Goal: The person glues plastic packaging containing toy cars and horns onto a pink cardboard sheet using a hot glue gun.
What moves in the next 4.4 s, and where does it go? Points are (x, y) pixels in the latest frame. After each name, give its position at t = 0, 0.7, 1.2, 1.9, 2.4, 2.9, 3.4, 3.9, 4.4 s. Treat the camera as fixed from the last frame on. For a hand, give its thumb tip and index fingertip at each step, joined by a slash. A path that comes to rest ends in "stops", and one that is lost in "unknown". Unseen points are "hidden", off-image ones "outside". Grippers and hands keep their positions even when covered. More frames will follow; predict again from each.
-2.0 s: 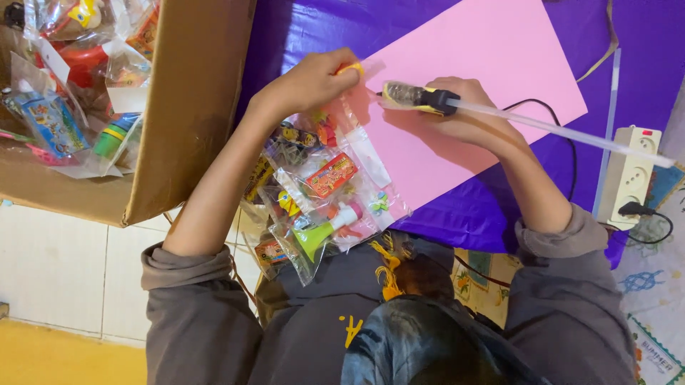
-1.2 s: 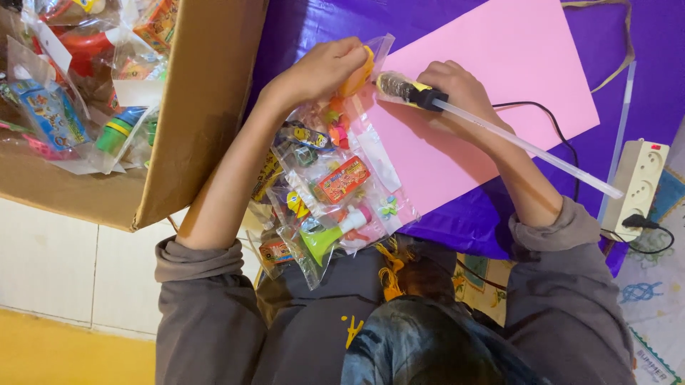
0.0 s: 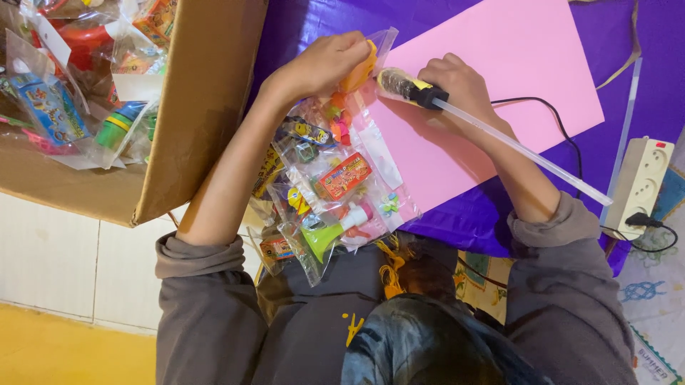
black hot glue gun with yellow tape: (416, 91) (418, 91) (419, 92) (422, 90) (455, 93) (472, 77) stops
clear packet with orange toy camera: (358, 74) (358, 73) (358, 73) (359, 75) (364, 82) (374, 113) (340, 107) (342, 104) (359, 106)
left hand: (358, 52)/(355, 65) (364, 49)/(358, 63) (364, 49)/(357, 65) (368, 55)/(362, 64) (370, 92)/(371, 73) (380, 126)/(379, 91) (375, 109)/(371, 101) (383, 127)/(377, 101) (392, 108)/(383, 92)
right hand: (428, 113)/(426, 93) (428, 111)/(429, 97) (429, 113)/(429, 100) (433, 117)/(435, 104) (458, 119)/(455, 115) (465, 105)/(459, 101) (464, 105)/(458, 106) (464, 107)/(455, 109) (462, 104)/(455, 100)

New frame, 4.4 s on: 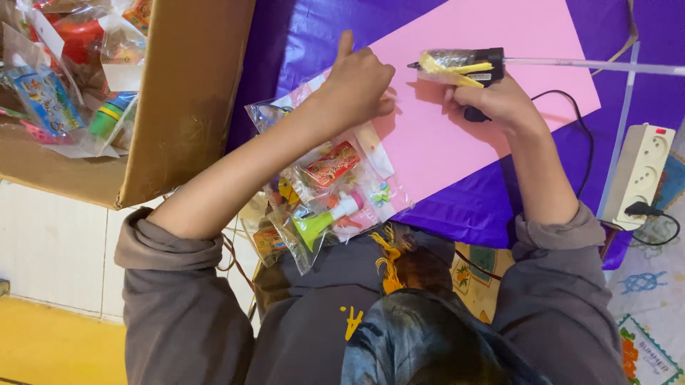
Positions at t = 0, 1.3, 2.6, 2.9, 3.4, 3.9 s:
black hot glue gun with yellow tape: (466, 67) (425, 87) (423, 95) (423, 98) (474, 78) (423, 32)
clear packet with orange toy camera: (353, 98) (350, 82) (353, 84) (355, 84) (367, 98) (358, 100)
left hand: (386, 100)/(378, 84) (386, 57)/(360, 64) (390, 58)/(366, 67) (391, 61)/(364, 67) (381, 110)/(370, 76) (353, 124)/(357, 66)
right hand: (456, 95)/(450, 91) (428, 104)/(432, 101) (426, 104)/(431, 105) (426, 111)/(430, 103) (470, 100)/(468, 93) (404, 53)/(409, 48)

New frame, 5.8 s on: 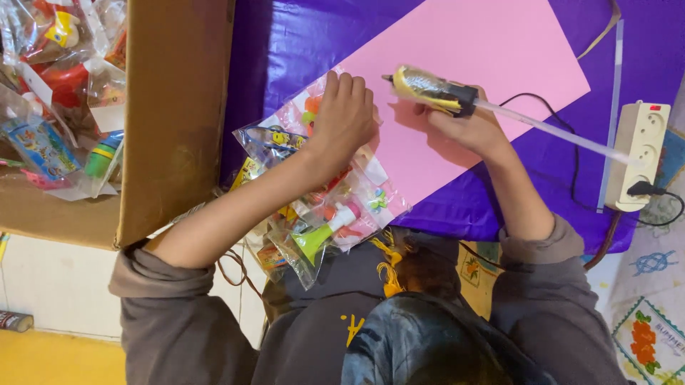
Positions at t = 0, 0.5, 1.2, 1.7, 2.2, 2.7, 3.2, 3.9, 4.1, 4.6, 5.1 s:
black hot glue gun with yellow tape: (439, 93) (451, 100) (409, 118) (403, 112) (399, 112) (400, 113) (403, 116) (450, 105) (457, 66) (362, 47) (341, 54)
clear packet with orange toy camera: (330, 110) (324, 111) (331, 117) (325, 112) (324, 113) (325, 113) (329, 118) (351, 121) (346, 116) (335, 107) (333, 110)
left hand: (365, 106)/(360, 96) (367, 111)/(363, 111) (363, 88)/(357, 88) (364, 84)/(361, 85) (365, 82)/(362, 84) (364, 84)/(362, 84) (367, 88)/(359, 90) (363, 113)/(358, 104) (349, 86)/(345, 85) (338, 79)/(321, 78) (330, 76)/(327, 78)
right hand: (432, 118)/(420, 100) (432, 124)/(439, 134) (407, 125)/(408, 117) (399, 117)/(407, 115) (400, 117)/(407, 116) (401, 115)/(409, 117) (403, 120)/(413, 120) (452, 128)/(441, 119) (437, 93)/(428, 78) (350, 67)/(359, 67) (333, 78)/(353, 80)

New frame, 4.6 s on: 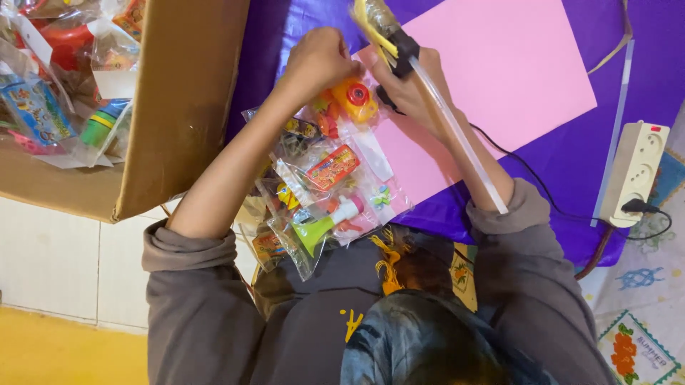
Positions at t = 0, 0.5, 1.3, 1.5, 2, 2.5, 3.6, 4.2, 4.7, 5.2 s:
black hot glue gun with yellow tape: (389, 40) (365, 46) (482, 72) (482, 96) (468, 121) (441, 125) (441, 125) (424, 126) stops
clear packet with orange toy camera: (349, 99) (349, 103) (356, 106) (337, 101) (337, 97) (357, 109) (334, 98) (343, 104) stops
left hand: (354, 72)/(337, 68) (347, 67)/(344, 69) (381, 95)/(372, 89) (386, 102)/(376, 91) (384, 102)/(377, 101) (375, 98)/(370, 102) (382, 103)/(375, 104) (382, 83)/(377, 80) (395, 90)/(383, 82) (392, 90)/(382, 83)
right hand: (375, 59)/(383, 60) (355, 70)/(375, 73) (455, 94)/(444, 86) (456, 122)/(467, 123) (458, 142)/(455, 115) (434, 134)/(439, 127) (433, 139)/(437, 130) (432, 137)/(428, 120) (429, 137)/(426, 114) (434, 144)/(429, 119)

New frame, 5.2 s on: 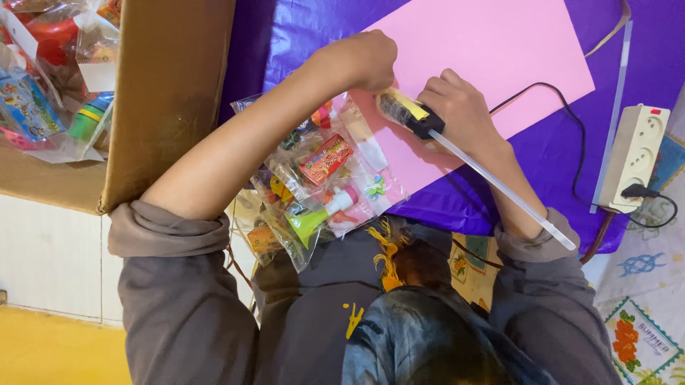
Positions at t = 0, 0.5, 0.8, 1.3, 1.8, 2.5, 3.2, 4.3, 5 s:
black hot glue gun with yellow tape: (413, 114) (418, 119) (420, 120) (420, 122) (429, 122) (440, 48) (370, 36) (450, 111) (468, 130)
clear packet with orange toy camera: (335, 101) (338, 102) (337, 104) (338, 106) (344, 95) (333, 84) (335, 82) (349, 97) (333, 83)
left hand: (385, 80)/(375, 73) (378, 77)/(369, 73) (377, 78)/(367, 76) (377, 79)/(367, 80) (372, 88)/(368, 84) (363, 98)/(368, 95) (361, 102)/(367, 82) (359, 88)/(365, 55) (377, 96)/(383, 99)
right hand: (429, 134)/(422, 108) (434, 141)/(428, 114) (433, 139)/(431, 117) (433, 141)/(431, 119) (432, 138)/(440, 128) (419, 64)/(413, 59) (358, 66)/(368, 70) (450, 94)/(458, 81) (469, 129)/(484, 101)

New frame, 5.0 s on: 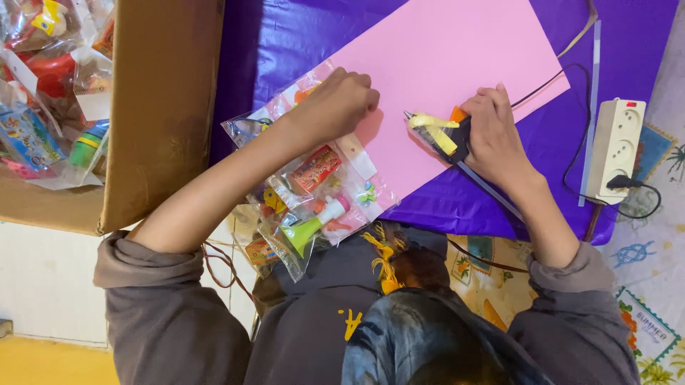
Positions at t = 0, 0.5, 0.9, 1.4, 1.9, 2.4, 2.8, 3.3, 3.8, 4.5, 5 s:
black hot glue gun with yellow tape: (444, 136) (447, 139) (428, 153) stops
clear packet with orange toy camera: (319, 98) (333, 110) stops
left hand: (361, 109)/(367, 111) (363, 95)/(356, 99) (320, 148)/(320, 161) (283, 173)/(298, 183) (335, 228)/(349, 230) (315, 238)/(329, 213) (277, 203)/(289, 178) (345, 222)/(365, 187) (254, 159)/(255, 152) (276, 178)/(271, 187) (194, 230)/(177, 237)
right hand: (452, 134)/(463, 108) (482, 133)/(472, 111) (469, 136)/(449, 117) (360, 198)/(345, 200) (341, 269)/(328, 278) (321, 198)/(306, 173) (357, 125)/(350, 129) (342, 196)/(321, 186) (372, 137)/(382, 135) (309, 159)/(322, 166) (247, 121)/(215, 87)

